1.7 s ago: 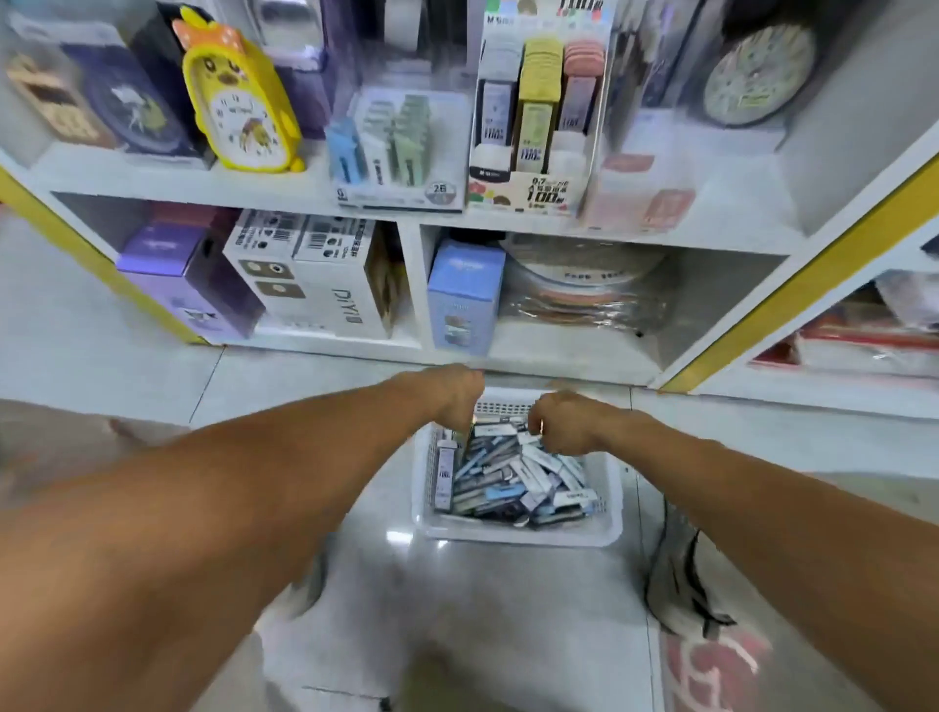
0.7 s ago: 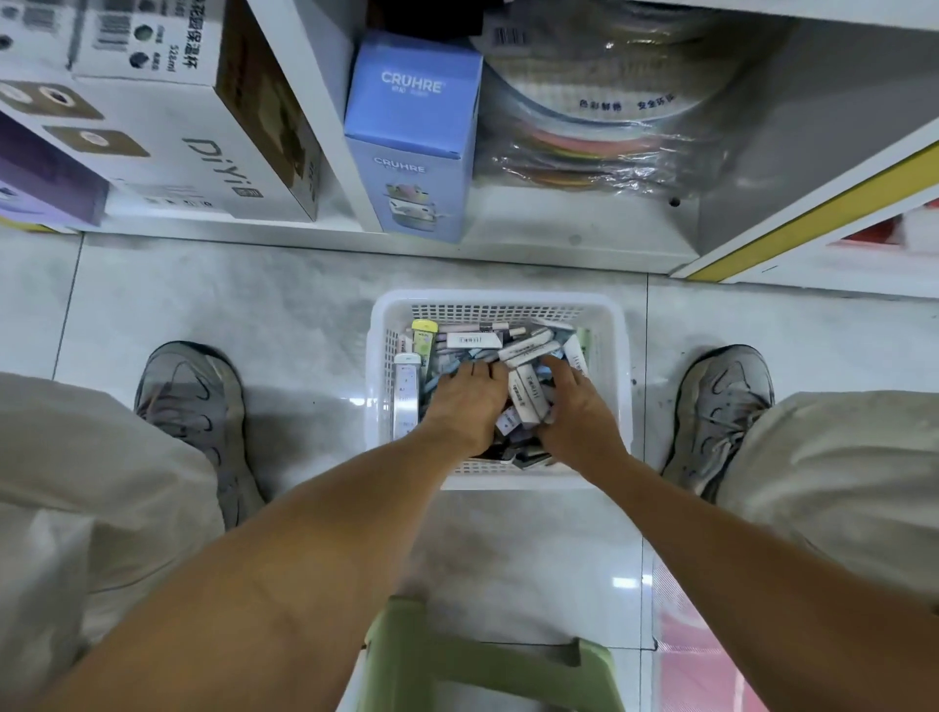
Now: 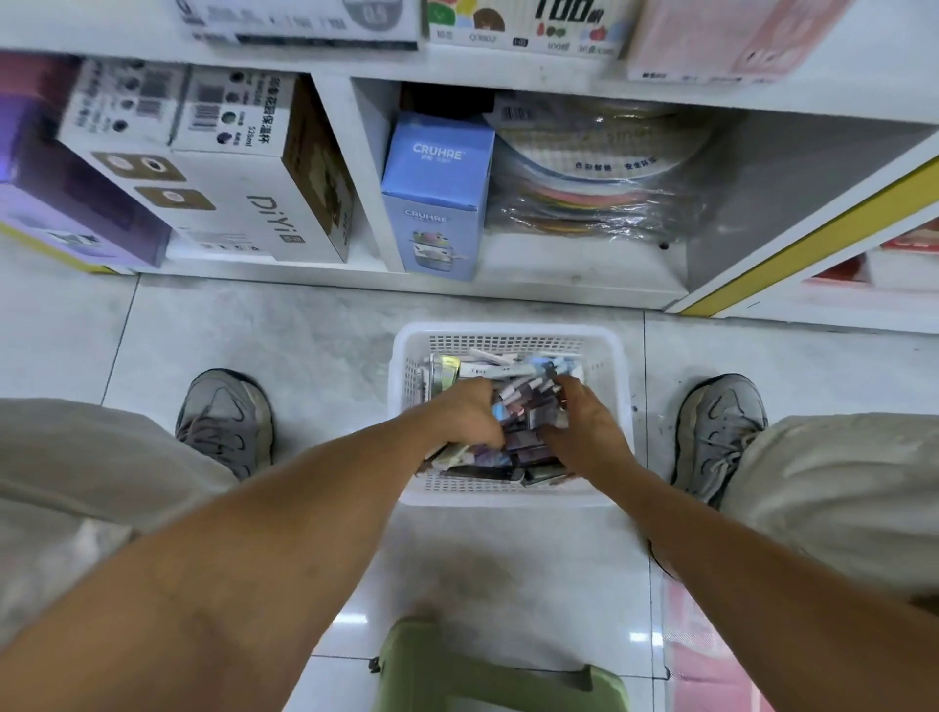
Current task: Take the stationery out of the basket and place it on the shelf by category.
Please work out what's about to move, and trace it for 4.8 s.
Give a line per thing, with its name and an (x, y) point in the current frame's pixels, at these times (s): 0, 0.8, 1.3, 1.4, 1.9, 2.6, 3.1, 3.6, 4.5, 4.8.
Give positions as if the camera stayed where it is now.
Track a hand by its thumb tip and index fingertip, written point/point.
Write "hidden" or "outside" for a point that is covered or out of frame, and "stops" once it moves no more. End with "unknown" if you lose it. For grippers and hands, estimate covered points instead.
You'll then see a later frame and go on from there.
bunch of pens, erasers and lead cases: (502, 417) (487, 369) (496, 296) (465, 272) outside outside outside outside outside outside
light gray pen: hidden hidden (669, 175) (746, 95) outside outside hidden hidden hidden hidden
left hand: (492, 444)/(490, 416) (509, 405)/(516, 360) (516, 361)/(522, 311) (506, 319)/(512, 281) outside outside outside outside outside outside
right hand: (546, 425)/(552, 379) (630, 342)/(606, 298) (801, 74)/(769, 82) outside unknown

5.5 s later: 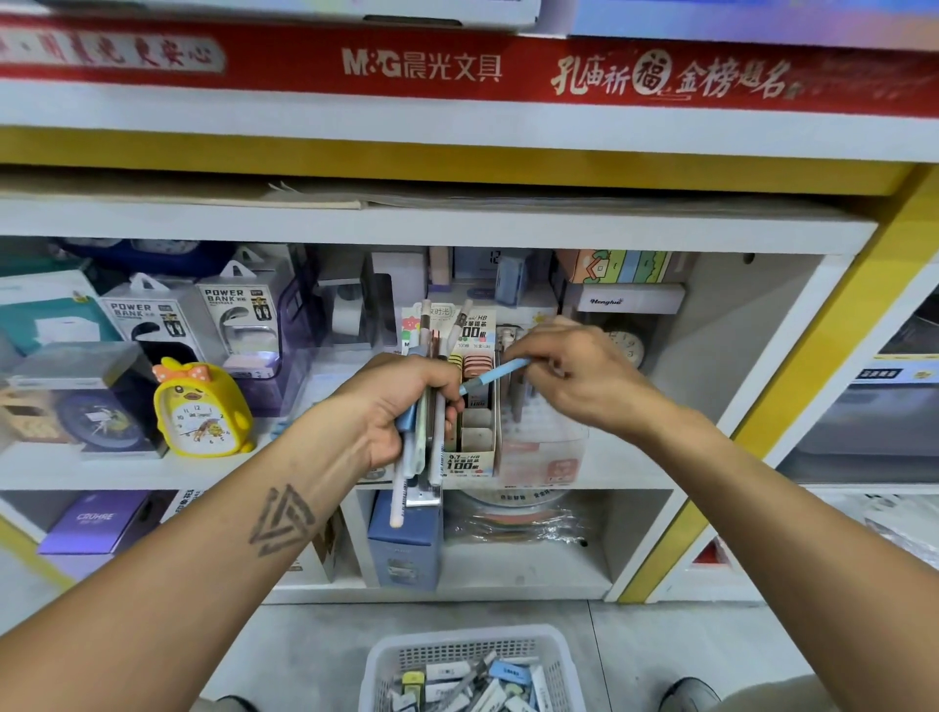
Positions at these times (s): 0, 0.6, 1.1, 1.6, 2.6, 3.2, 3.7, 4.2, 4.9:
bunch of pens, erasers and lead cases: (421, 418) (444, 420) (463, 428) (462, 439) (425, 440) (428, 446) (458, 464) (438, 443) (447, 443)
blue pen: (496, 373) (572, 367) (559, 362) (555, 369) (547, 379) hidden hidden hidden hidden
pale pink pen: hidden (478, 330) (498, 349) (505, 354) (515, 369) (506, 383) hidden hidden hidden
brownish pink pen: hidden hidden hidden hidden (437, 379) (447, 406) (486, 405) (516, 385) (504, 395)
left hand: (452, 407)/(459, 402) (473, 406)/(483, 396) (491, 420)/(500, 408) (493, 427)/(506, 416) (460, 424)/(471, 411) (466, 430)/(477, 417) (503, 459)/(510, 443) (500, 401)/(498, 406) (504, 383)/(492, 394)
right hand: (523, 359)/(499, 360) (570, 365)/(577, 283) (573, 333)/(571, 335) (569, 338)/(570, 333) (523, 331)/(532, 329) (509, 356)/(507, 357) (523, 330)/(518, 330) (516, 355)/(528, 347) (499, 359)/(494, 352)

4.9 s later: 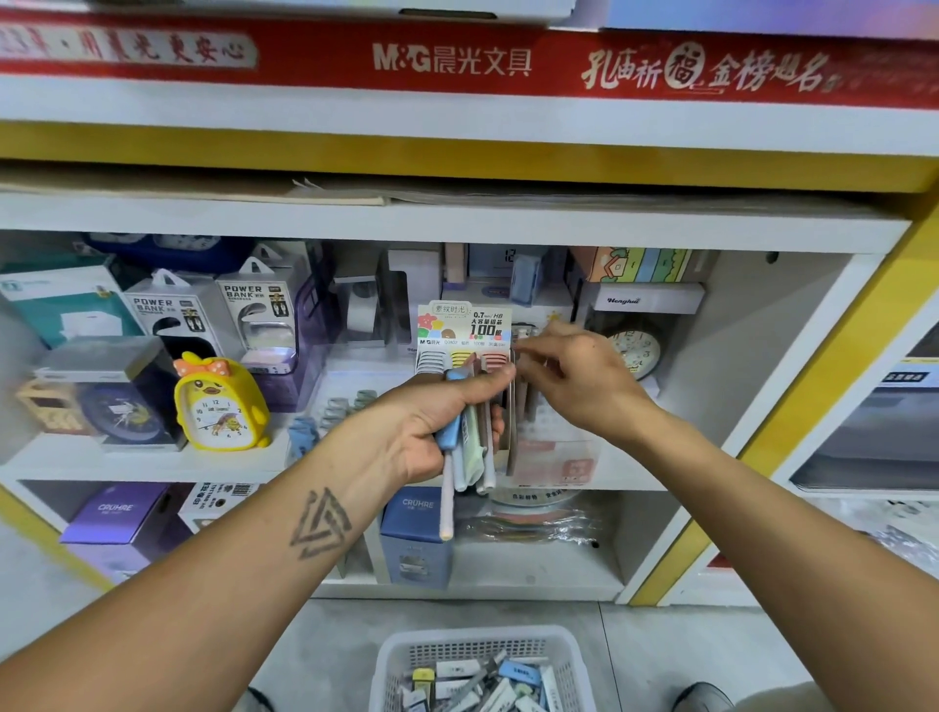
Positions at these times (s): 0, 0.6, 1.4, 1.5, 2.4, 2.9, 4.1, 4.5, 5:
bunch of pens, erasers and lead cases: (465, 440) (490, 441) (407, 421) (405, 423) (434, 443) (466, 437) (479, 447) (476, 451) (470, 451)
pink pencil lead case: hidden (510, 411) (499, 383) (495, 378) (492, 387) stops
lavender pen: hidden hidden hidden hidden (451, 438) (557, 387) hidden hidden hidden
grayish pink pen: hidden hidden hidden hidden hidden (484, 423) (501, 435) (536, 379) (547, 392)
green eraser: hidden hidden hidden hidden hidden (467, 455) (480, 450) (478, 431) (481, 453)
blue eraser: (449, 429) (470, 434) (388, 413) (388, 415) (417, 432) (450, 428) (463, 438) (459, 437) (454, 435)
left hand: (523, 380)/(510, 392) (531, 391)/(537, 405) (434, 373)/(439, 376) (433, 373)/(438, 378) (473, 390)/(474, 396) (502, 395)/(509, 396) (528, 398)/(529, 405) (512, 398)/(520, 409) (500, 406)/(502, 407)
right hand: (516, 357)/(511, 350) (521, 365)/(520, 385) (510, 347)/(505, 344) (506, 347)/(502, 347) (495, 355)/(485, 355) (578, 317)/(575, 314) (526, 342)/(527, 350) (569, 327)/(566, 326) (549, 358)/(553, 341)

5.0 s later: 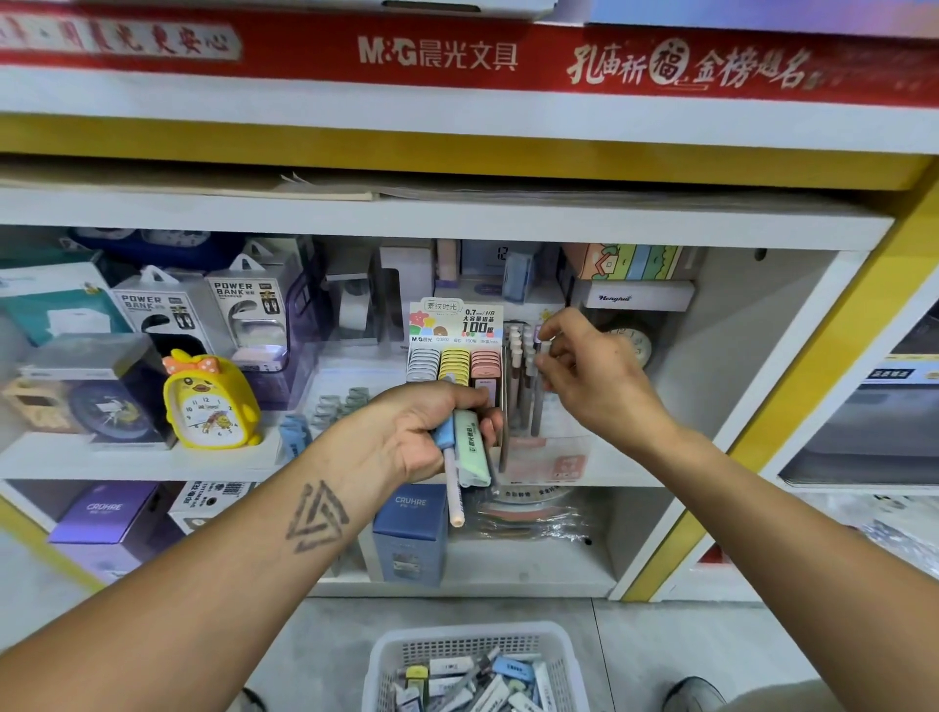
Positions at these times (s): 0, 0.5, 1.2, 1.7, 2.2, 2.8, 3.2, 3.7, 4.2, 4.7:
bunch of pens, erasers and lead cases: (461, 448) (455, 440) (395, 402) (271, 431) (258, 452) (276, 455) (287, 449) (361, 409) (384, 425) (392, 445)
green eraser: (471, 449) (461, 434) (464, 387) (366, 400) (342, 377) (339, 405) (333, 407) hidden hidden hidden
gray-blue pencil lead case: hidden hidden (413, 402) (289, 438) (278, 468) (290, 463) (300, 461) (381, 410) (440, 360) (473, 382)
blue eraser: (445, 432) (433, 421) (375, 388) (249, 415) (238, 438) (254, 438) (267, 435) (339, 398) (380, 418) (388, 424)
left hand: (491, 403)/(492, 404) (472, 390)/(473, 391) (385, 339)/(389, 339) (276, 367)/(274, 360) (268, 391)/(267, 389) (286, 392)/(285, 393) (306, 384)/(306, 384) (368, 354)/(367, 331) (428, 360)/(418, 362) (444, 383)/(441, 382)
right hand: (539, 355)/(543, 338) (526, 374)/(525, 374) (475, 397)/(467, 388) (402, 372)/(386, 362) (378, 342)/(367, 339) (387, 376)/(373, 382) (353, 372)/(335, 365) (398, 423)/(385, 386) (446, 384)/(457, 371) (478, 331)/(475, 328)

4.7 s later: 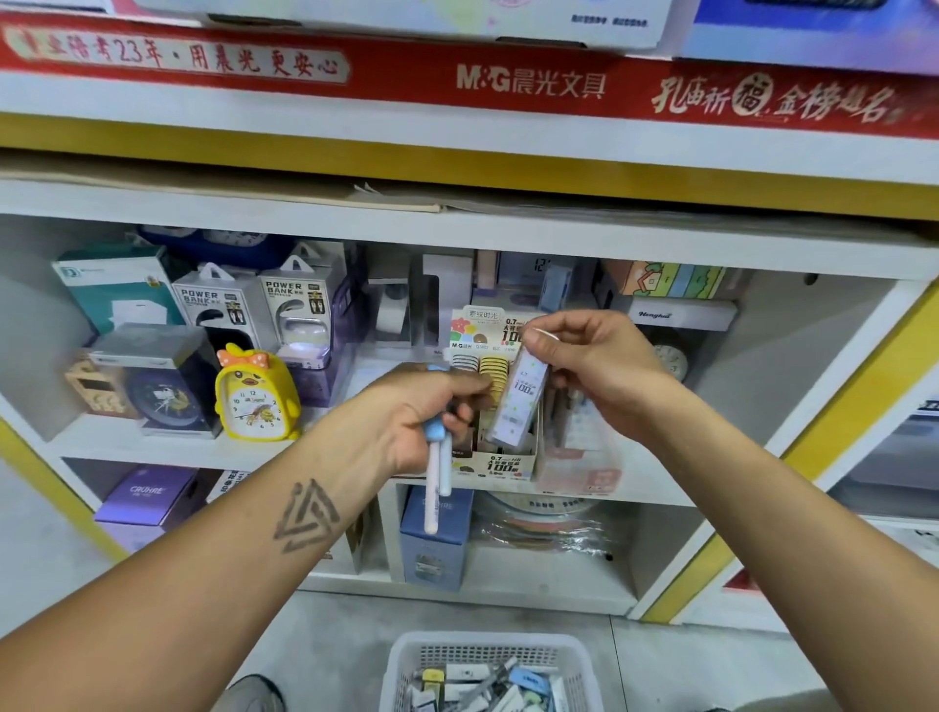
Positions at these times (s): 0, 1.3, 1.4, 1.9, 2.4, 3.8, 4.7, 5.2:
bunch of pens, erasers and lead cases: (437, 448) (418, 436) (411, 435) (291, 448) (267, 440) (349, 394) hidden hidden
gray-blue pencil lead case: (521, 391) (458, 415) stops
blue eraser: (434, 427) (438, 398) (452, 387) (355, 380) (340, 403) hidden hidden hidden
pale pink pen: hidden (413, 451) (407, 446) (296, 455) (268, 454) (359, 408) (588, 379) (563, 392)
pale blue pen: hidden (424, 428) (417, 420) (349, 427) (276, 434) (349, 385) (492, 380) (496, 403)
left hand: (489, 390)/(488, 389) (438, 378)/(450, 385) (430, 376)/(436, 380) (289, 397)/(301, 377) (263, 402)/(272, 375) (330, 356)/(324, 334) (493, 351)/(490, 337) (501, 369)/(503, 357)
right hand: (526, 341)/(523, 338) (447, 362)/(442, 366) (461, 358)/(457, 362) (395, 362)/(394, 353) (346, 395)/(347, 387) (356, 366)/(376, 345) (588, 397)/(582, 306) (569, 366)/(562, 352)

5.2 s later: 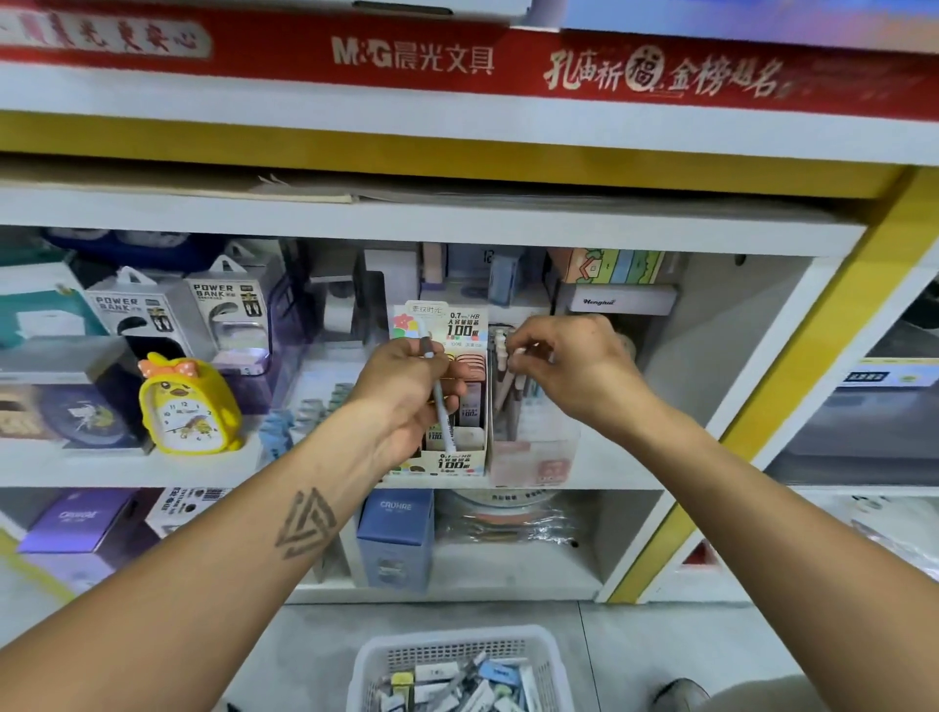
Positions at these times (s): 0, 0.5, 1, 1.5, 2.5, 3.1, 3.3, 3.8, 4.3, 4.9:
pale blue pen: (439, 399) (439, 404) (475, 397) (569, 358) (545, 369) hidden hidden hidden hidden hidden
left hand: (442, 364)/(443, 352) (449, 370)/(453, 357) (481, 386)/(503, 375) (488, 376)/(507, 334) (499, 403)/(526, 345) (430, 623)/(433, 619) outside outside outside/(493, 707) outside
right hand: (511, 357)/(504, 343) (504, 363)/(496, 343) (503, 331)/(496, 326) (598, 317)/(589, 309) (564, 361)/(542, 322) (509, 622)/(494, 631) outside/(504, 703) outside outside outside/(522, 711)

